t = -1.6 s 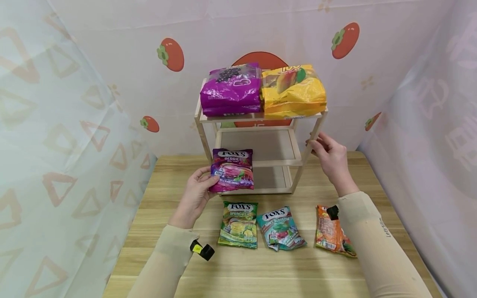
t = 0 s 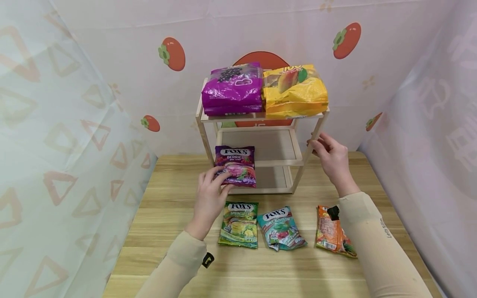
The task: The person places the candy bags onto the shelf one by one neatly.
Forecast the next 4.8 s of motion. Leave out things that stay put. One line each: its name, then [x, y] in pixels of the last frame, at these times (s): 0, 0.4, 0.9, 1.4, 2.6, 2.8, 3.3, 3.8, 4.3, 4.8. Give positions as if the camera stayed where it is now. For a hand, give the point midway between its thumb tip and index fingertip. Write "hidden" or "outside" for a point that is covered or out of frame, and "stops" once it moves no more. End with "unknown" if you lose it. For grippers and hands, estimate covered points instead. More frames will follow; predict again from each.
purple Fox's Berries candy bag: [235, 166] [236, 164] [237, 160] [237, 154] [236, 146] stops
left hand: [228, 181] [230, 177] [233, 172] [234, 165] [232, 157] [232, 157] [233, 158] [232, 161] [231, 163] [230, 165]

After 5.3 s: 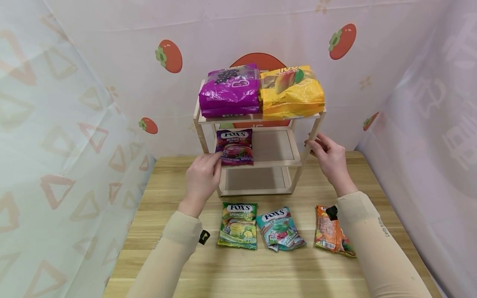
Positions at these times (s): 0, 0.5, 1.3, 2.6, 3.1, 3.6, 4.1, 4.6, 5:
orange Fox's Fruits candy bag: [334, 231] [334, 231] [334, 231] [334, 231] [335, 231] [338, 229] [341, 227] [346, 216] [337, 210]
left hand: [217, 156] [201, 149] [201, 142] stops
right hand: [307, 137] [307, 137] [310, 139] [352, 214] [345, 221] unknown

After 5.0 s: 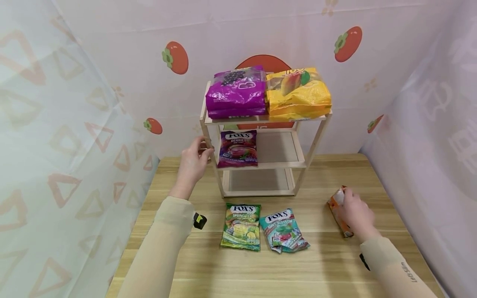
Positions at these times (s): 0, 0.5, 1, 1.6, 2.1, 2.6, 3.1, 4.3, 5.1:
orange Fox's Fruits candy bag: [342, 212] [326, 215] [319, 219] [318, 222] [320, 222] stops
right hand: [340, 203] [322, 209] [313, 212] [309, 214] [328, 215] [337, 222] [332, 225] stops

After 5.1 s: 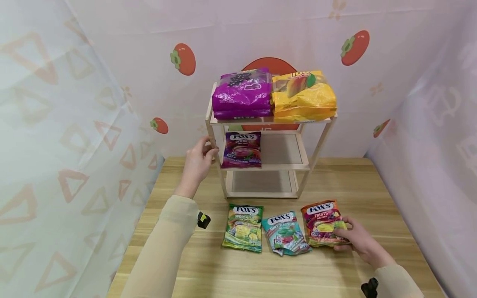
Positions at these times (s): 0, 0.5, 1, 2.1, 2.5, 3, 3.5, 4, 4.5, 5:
orange Fox's Fruits candy bag: [325, 224] [323, 216] [316, 210] [294, 185] [290, 180] [288, 175] [288, 175] [286, 173] [285, 170] [284, 169]
right hand: [332, 228] [334, 221] [329, 215] [305, 189] [302, 183] [300, 185] [300, 184] [296, 186] [293, 185] [292, 183]

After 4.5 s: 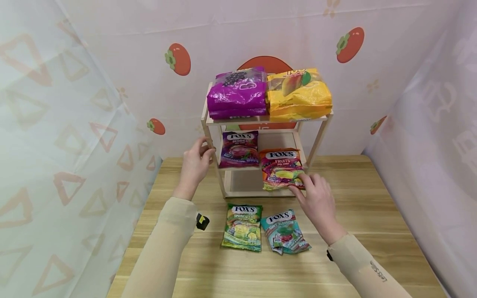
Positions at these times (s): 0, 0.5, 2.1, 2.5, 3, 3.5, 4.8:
orange Fox's Fruits candy bag: [282, 169] [282, 168] [280, 162] [280, 161] [280, 159] [279, 157] [278, 150]
right hand: [291, 183] [290, 182] [285, 175] [284, 174] [284, 171] [284, 169] [282, 162]

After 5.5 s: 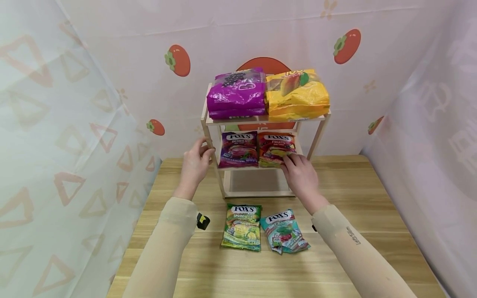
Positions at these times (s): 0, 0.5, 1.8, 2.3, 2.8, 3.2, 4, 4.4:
left hand: [208, 144] [209, 144] [207, 156] [204, 174] [209, 196] [214, 212] [224, 228] [226, 232]
right hand: [279, 161] [284, 165] [311, 149] [309, 151] stops

